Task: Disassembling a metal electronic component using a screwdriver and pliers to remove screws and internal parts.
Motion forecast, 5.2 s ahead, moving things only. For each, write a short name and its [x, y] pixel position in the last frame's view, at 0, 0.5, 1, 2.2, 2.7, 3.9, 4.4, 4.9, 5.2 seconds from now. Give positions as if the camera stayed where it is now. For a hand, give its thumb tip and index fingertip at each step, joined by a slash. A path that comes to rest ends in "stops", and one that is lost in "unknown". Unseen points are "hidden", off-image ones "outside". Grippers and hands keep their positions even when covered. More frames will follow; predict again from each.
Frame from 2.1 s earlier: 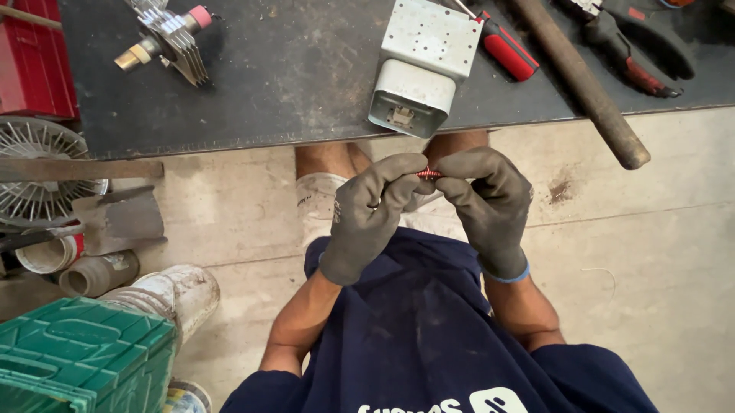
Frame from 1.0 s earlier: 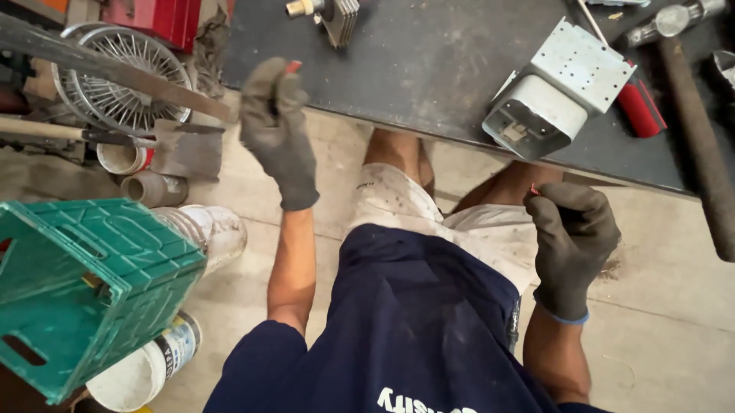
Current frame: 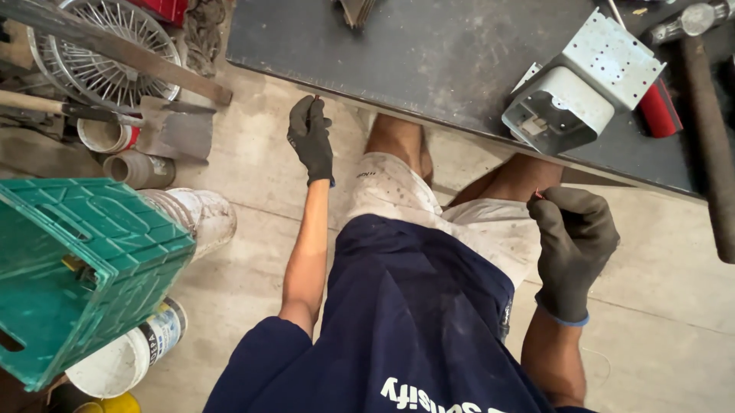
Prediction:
left hand: [317, 107]/[313, 99] [318, 105]/[316, 99] [318, 105]/[314, 98] [529, 192]/[528, 181] [545, 200]/[547, 180] [545, 192]/[545, 175] [553, 193]/[552, 176] [550, 185]/[549, 172] [543, 184]/[546, 174]
right hand: [542, 201]/[546, 204] [540, 201]/[546, 205] [539, 198]/[548, 200] [529, 203]/[546, 190] [541, 192]/[550, 182] [537, 192]/[543, 188] [536, 189]/[534, 193] [532, 189]/[530, 197] [532, 190]/[529, 197]

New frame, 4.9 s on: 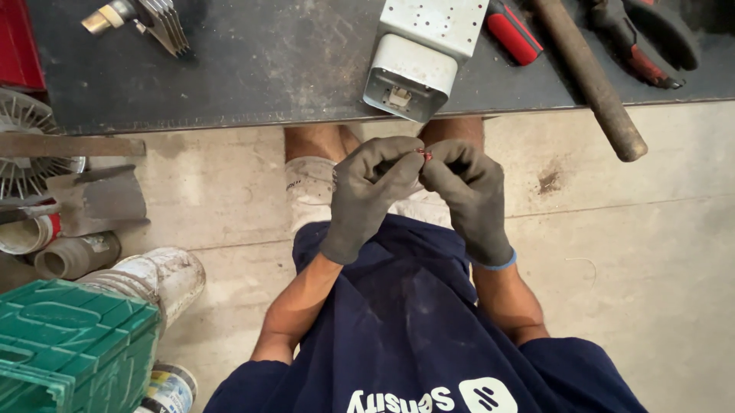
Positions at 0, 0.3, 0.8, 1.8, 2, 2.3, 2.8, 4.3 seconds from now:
left hand: [425, 156]/[421, 142] [420, 156]/[420, 144] [423, 159]/[422, 146] [414, 161]/[400, 140] [419, 163]/[400, 143] [422, 160]/[409, 139] [409, 156]/[404, 135] [408, 151]/[409, 145]
right hand: [420, 160]/[420, 169] [421, 161]/[421, 168] [423, 154]/[421, 164] [417, 156]/[417, 143] [418, 158]/[417, 144] [417, 157]/[419, 139] [411, 161]/[419, 149] [424, 170]/[421, 168]

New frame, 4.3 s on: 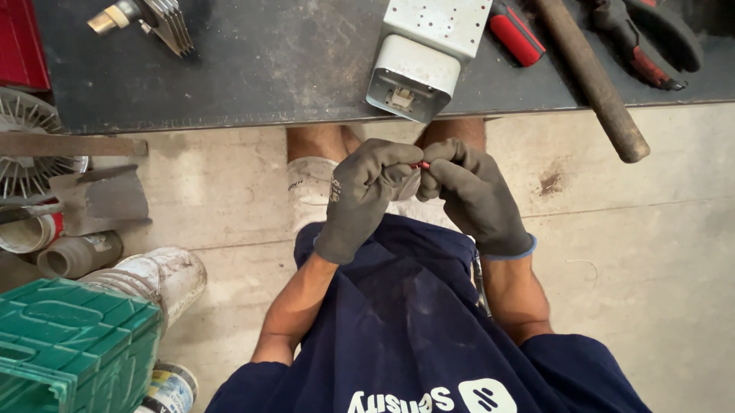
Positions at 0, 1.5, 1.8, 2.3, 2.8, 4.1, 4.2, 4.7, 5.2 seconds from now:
small copper wire coil: [421, 165] [427, 177] [428, 176] [430, 181] [435, 186] [430, 168] [429, 171] [430, 175] [465, 159]
left hand: [413, 151]/[414, 145] [421, 163]/[407, 158] [422, 180]/[412, 158] [427, 176]/[402, 165] [436, 178]/[397, 192] [435, 175]/[415, 161] [432, 178]/[417, 164] [438, 178]/[419, 165] [438, 170]/[422, 153]
right hand: [427, 170]/[425, 168] [436, 178]/[433, 167] [435, 180]/[434, 169] [431, 186]/[433, 174] [431, 190]/[429, 180] [434, 172]/[440, 157] [434, 173]/[440, 154] [423, 186]/[433, 152] [456, 159]/[476, 138]

